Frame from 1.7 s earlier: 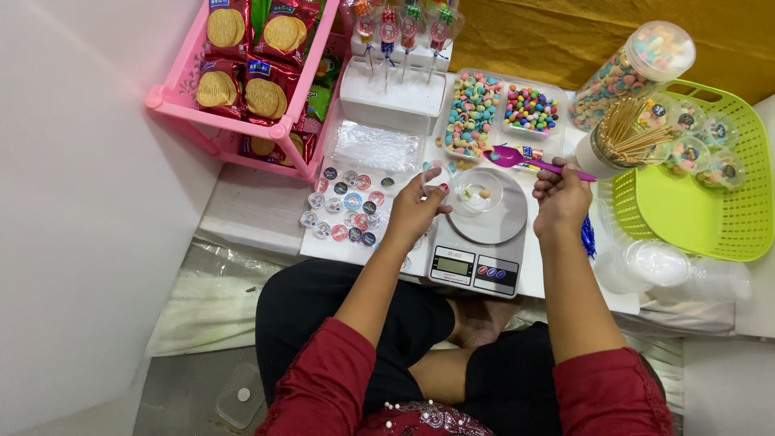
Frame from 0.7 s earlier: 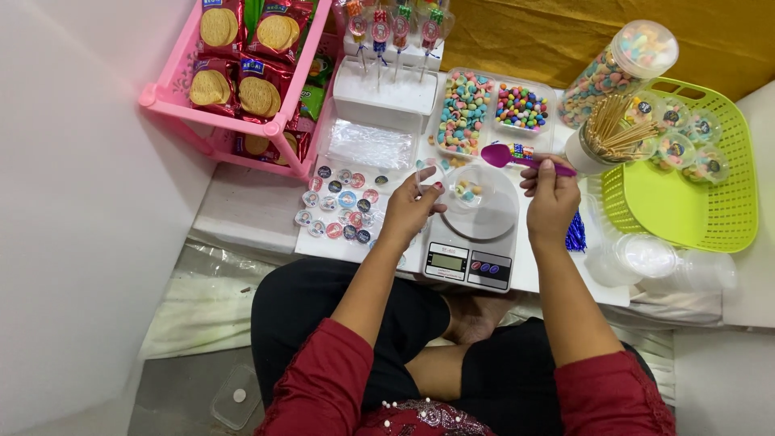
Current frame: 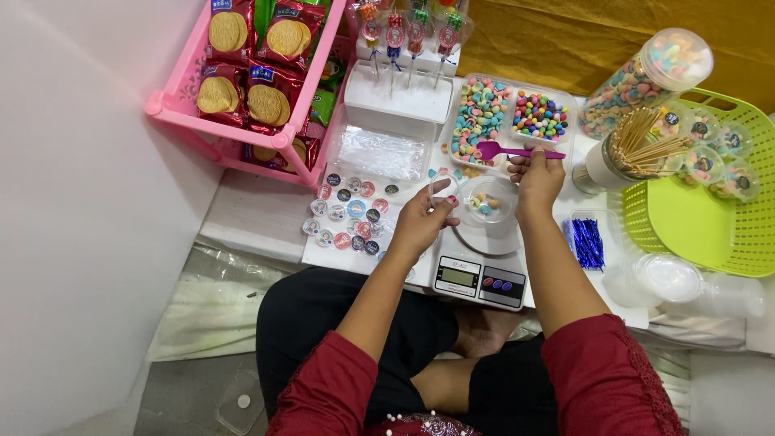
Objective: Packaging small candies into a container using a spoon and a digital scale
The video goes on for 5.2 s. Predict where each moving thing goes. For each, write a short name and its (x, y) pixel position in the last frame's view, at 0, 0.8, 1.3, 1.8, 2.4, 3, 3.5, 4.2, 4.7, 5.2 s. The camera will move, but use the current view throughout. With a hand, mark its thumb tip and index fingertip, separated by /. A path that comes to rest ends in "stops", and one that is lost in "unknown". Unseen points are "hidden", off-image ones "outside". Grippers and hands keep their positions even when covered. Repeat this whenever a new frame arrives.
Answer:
purple plastic spoon: (515, 151) (529, 157) (539, 195) (532, 114) (517, 100) (490, 131) (480, 155) (501, 136) (486, 129) (523, 148)
left hand: (453, 199)/(447, 182) (451, 198)/(444, 182) (447, 198)/(441, 181) (446, 204)/(441, 188) (442, 198)/(438, 182) (437, 194)/(434, 177) (439, 193)/(434, 176) (440, 193)/(435, 176) (440, 193)/(436, 176) (446, 196)/(441, 178)
right hand: (538, 149)/(527, 146) (561, 164)/(552, 158) (573, 192)/(559, 190) (543, 121)/(536, 113) (519, 116)/(511, 108) (495, 156)/(489, 153) (488, 176)/(480, 174) (502, 158)/(499, 148) (491, 153)/(486, 144) (533, 152)/(522, 146)

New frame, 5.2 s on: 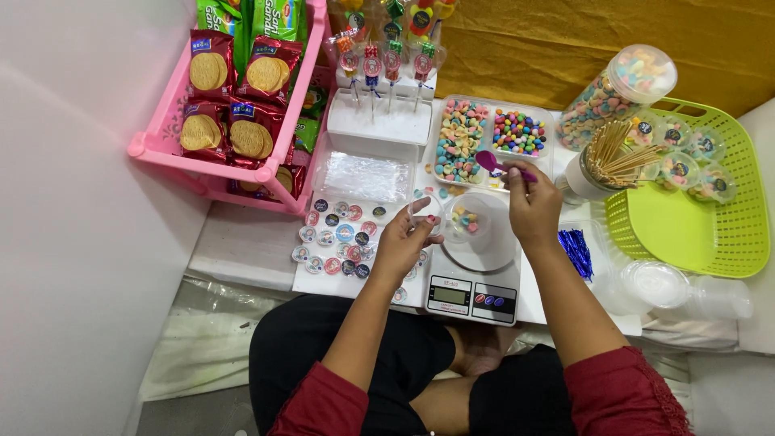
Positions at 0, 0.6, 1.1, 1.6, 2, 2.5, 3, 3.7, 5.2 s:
purple plastic spoon: (503, 167) (508, 177) (506, 178) (496, 170) (504, 173) (518, 212) (501, 220) (494, 171) (524, 187)
left hand: (430, 218)/(425, 200) (429, 219)/(424, 201) (433, 216)/(428, 199) (435, 220)/(430, 201) (435, 219)/(427, 201) (438, 219)/(425, 199) (434, 221)/(411, 186) (427, 223)/(403, 187) (424, 220)/(403, 189)
right hand: (512, 171)/(501, 165) (532, 179)/(525, 174) (530, 180)/(523, 174) (515, 172)/(506, 167) (530, 181)/(523, 174) (545, 212)/(535, 208) (522, 222)/(511, 220) (510, 167)/(500, 166) (558, 191)/(546, 185)

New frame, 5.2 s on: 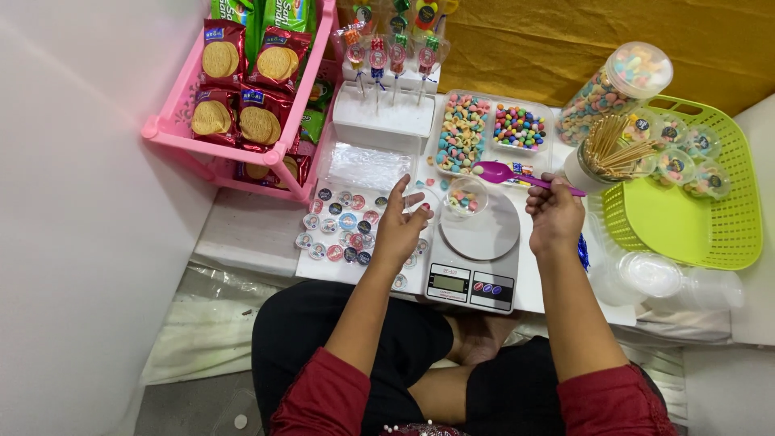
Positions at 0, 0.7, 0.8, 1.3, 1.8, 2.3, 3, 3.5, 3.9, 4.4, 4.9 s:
purple plastic spoon: (522, 178) (501, 157) (492, 157) (498, 164) (494, 163) (495, 165) (510, 197) (513, 166) (495, 155) (494, 160) (519, 170)
right hand: (555, 182)/(543, 177) (510, 156)/(500, 153) (500, 155)/(492, 152) (523, 163)/(514, 159) (515, 161)/(506, 158) (522, 170)/(512, 164) (534, 193)/(522, 192) (534, 166)/(522, 162) (511, 155)/(502, 151) (518, 165)/(510, 160) (550, 174)/(538, 168)

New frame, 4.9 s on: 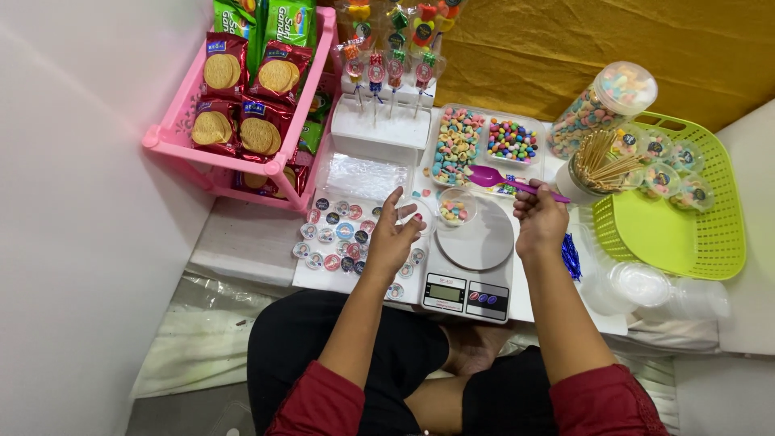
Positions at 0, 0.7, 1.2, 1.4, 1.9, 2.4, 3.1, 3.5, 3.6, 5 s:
purple plastic spoon: (513, 184) (505, 190) (485, 167) (487, 171) (486, 170) (482, 173) (498, 182) (513, 201) (500, 209) (485, 167)
left hand: (417, 217)/(397, 189) (420, 221)/(402, 194) (420, 220)/(408, 194) stops
right hand: (543, 187)/(532, 182) (523, 191)/(511, 188) (504, 170)/(498, 165) (507, 170)/(501, 166) (505, 170)/(500, 165) (502, 176)/(496, 170) (527, 190)/(518, 182) (541, 203)/(530, 200) (518, 211)/(509, 208) (506, 168)/(498, 164)

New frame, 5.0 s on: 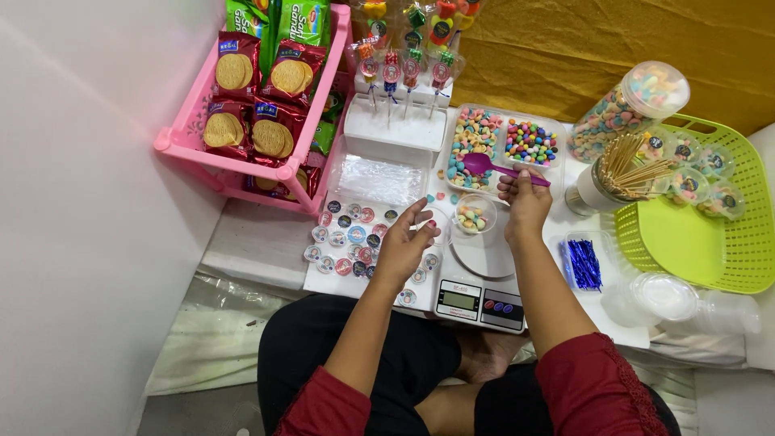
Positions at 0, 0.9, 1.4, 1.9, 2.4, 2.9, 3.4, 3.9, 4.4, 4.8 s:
purple plastic spoon: (501, 170) (506, 181) (502, 169) (502, 173) (508, 175) (524, 211) (530, 207) (493, 177) (502, 171) (501, 171)
right hand: (523, 172)/(515, 167) (533, 185)/(523, 179) (523, 171)/(514, 167) (525, 175)/(518, 171) (537, 182)/(527, 175) (549, 212)/(539, 208) (551, 210)/(539, 205) (505, 180)/(497, 175) (523, 171)/(514, 166) (522, 169)/(511, 166)

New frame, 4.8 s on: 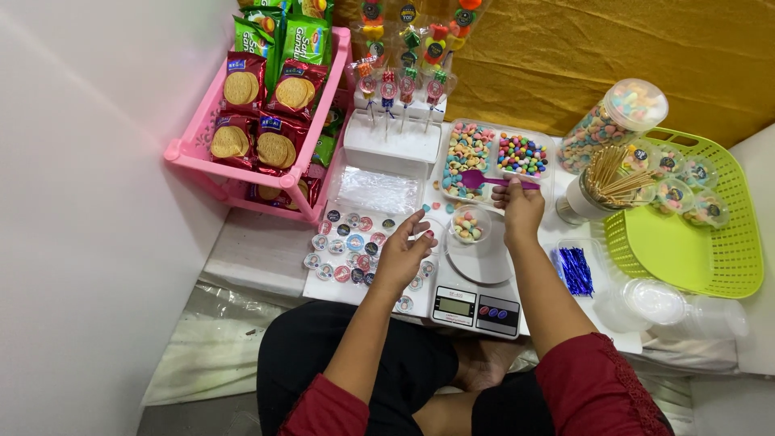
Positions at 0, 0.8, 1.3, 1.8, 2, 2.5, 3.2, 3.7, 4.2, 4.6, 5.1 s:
purple plastic spoon: (494, 182) (525, 202) (502, 225) (494, 189) (493, 187) (495, 179) (497, 189) (512, 194) (524, 208) (511, 228) (519, 200)
right hand: (514, 180)/(504, 176) (556, 200)/(546, 198) (526, 216)/(515, 217) (515, 190)/(506, 187) (510, 188)/(500, 185) (511, 182)/(501, 179) (518, 190)/(510, 186) (539, 198)/(531, 194) (554, 206)/(544, 204) (530, 223)/(517, 224) (536, 204)/(525, 199)

